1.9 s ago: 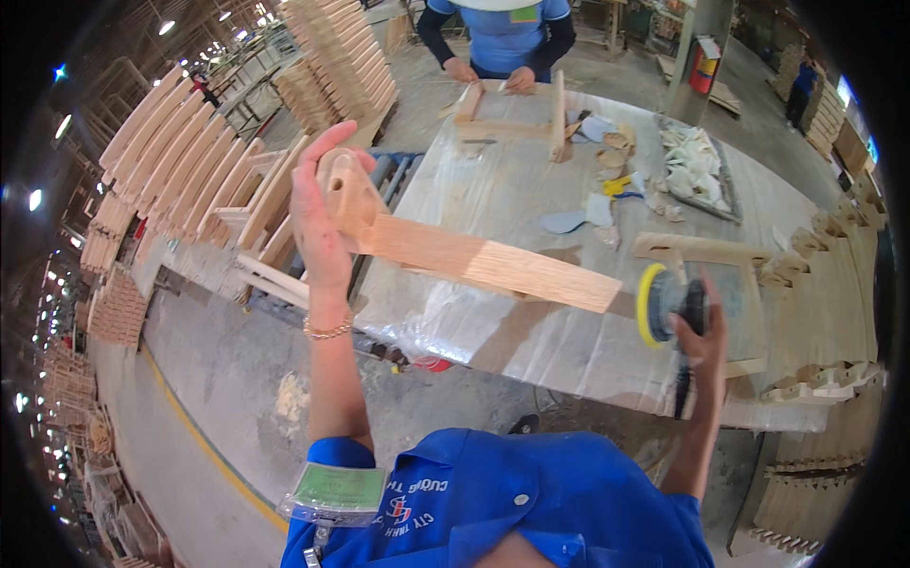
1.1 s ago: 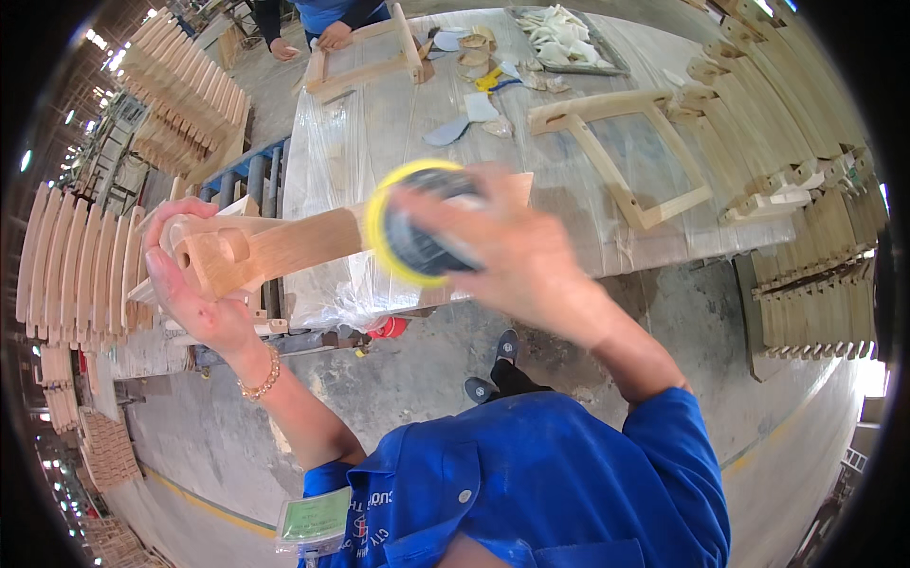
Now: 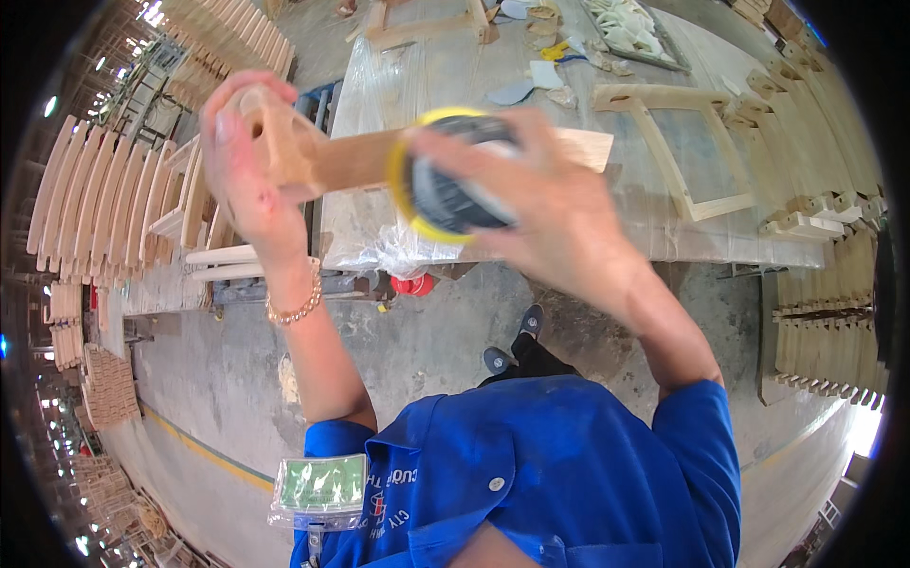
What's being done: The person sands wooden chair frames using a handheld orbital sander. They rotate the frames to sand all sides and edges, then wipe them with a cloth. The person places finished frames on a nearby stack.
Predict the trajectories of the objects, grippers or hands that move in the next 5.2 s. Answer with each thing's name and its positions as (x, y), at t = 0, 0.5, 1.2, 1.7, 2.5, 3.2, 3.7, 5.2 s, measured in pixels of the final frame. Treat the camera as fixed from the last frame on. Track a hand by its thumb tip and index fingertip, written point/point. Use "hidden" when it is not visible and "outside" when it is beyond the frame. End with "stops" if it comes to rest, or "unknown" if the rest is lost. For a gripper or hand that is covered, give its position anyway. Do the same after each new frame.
wooden chair frame: (370, 159) (440, 123) (425, 111) (422, 107) (412, 104) (417, 108) (421, 107) (525, 115)
orbital sander with yellow pad: (455, 175) (567, 250) (405, 171) (398, 166) (401, 163) (414, 162) (484, 143) (539, 156)
left hand: (212, 123)/(266, 80) (306, 15)/outside (223, 31)/(272, 6) (227, 27)/outside (221, 8)/outside (208, 21)/(250, 4) (201, 24)/(245, 5) (549, 33)/outside
right hand: (483, 221)/(434, 149) (576, 267)/(597, 199) (383, 205)/(356, 169) (380, 183)/(350, 166) (381, 172)/(379, 158) (382, 187)/(360, 160) (455, 168)/(457, 133) (549, 184)/(524, 139)

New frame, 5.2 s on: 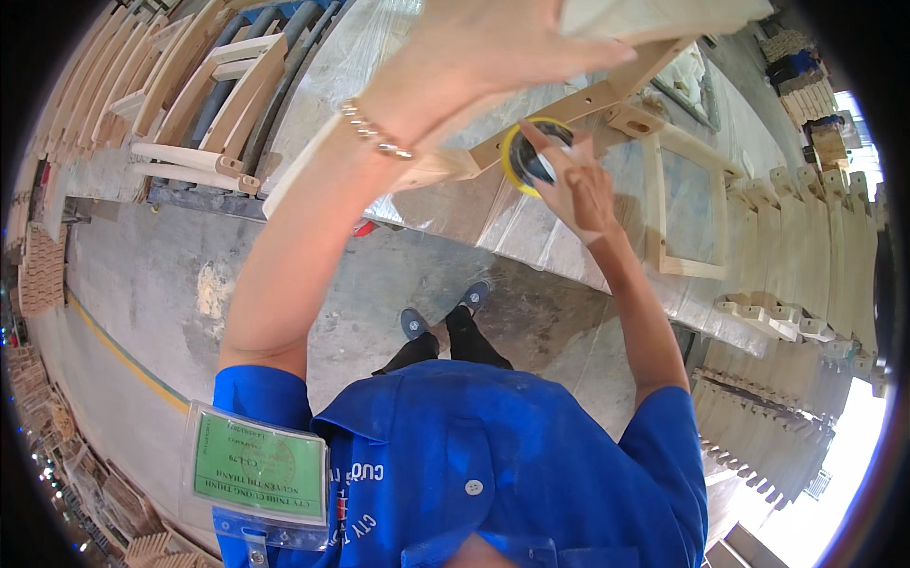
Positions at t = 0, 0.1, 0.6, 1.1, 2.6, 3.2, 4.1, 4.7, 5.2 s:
wooden chair frame: (547, 111) (479, 153) (447, 74) (604, 42) (399, 139) (437, 31) (446, 59) (379, 40) (433, 65)
orbital sander with yellow pad: (537, 155) (518, 148) (545, 130) (546, 129) (631, 210) (631, 210) (689, 205) (518, 82) (724, 214)
left hand: (627, 39)/outside (643, 62)/outside (656, 68)/outside (632, 71)/outside (255, 57)/(271, 41) (320, 39)/(312, 11) (334, 56)/(329, 28) (334, 72)/(328, 54) (333, 73)/(326, 54)
right hand: (531, 181)/(525, 126) (517, 160)/(501, 116) (530, 122)/(534, 84) (538, 129)/(536, 91) (519, 137)/(473, 149) (632, 103)/(589, 71) (673, 215)/(710, 181) (528, 148)/(515, 24) (693, 231)/(752, 184)

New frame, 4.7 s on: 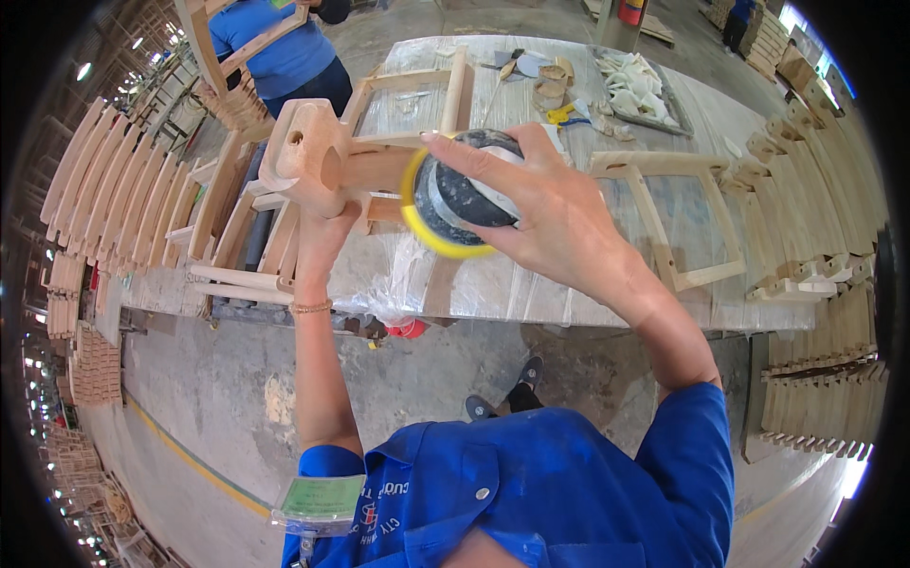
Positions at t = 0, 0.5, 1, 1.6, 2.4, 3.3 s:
wooden chair frame: (381, 170) (426, 180) (427, 191) (432, 169) (440, 141) (547, 126)
orbital sander with yellow pad: (464, 192) (670, 213) (629, 229) (564, 250) (569, 236) (569, 236)
left hand: (355, 203)/(347, 189) (355, 204)/(346, 188) (348, 209)/(334, 189) (350, 182)/(325, 163) (361, 175)/(353, 162) (453, 77)/(486, 80)
right hand: (493, 231)/(450, 152) (667, 240)/(693, 173) (633, 260)/(649, 191) (557, 266)/(578, 221) (519, 193)/(522, 187) (641, 162)/(705, 158)

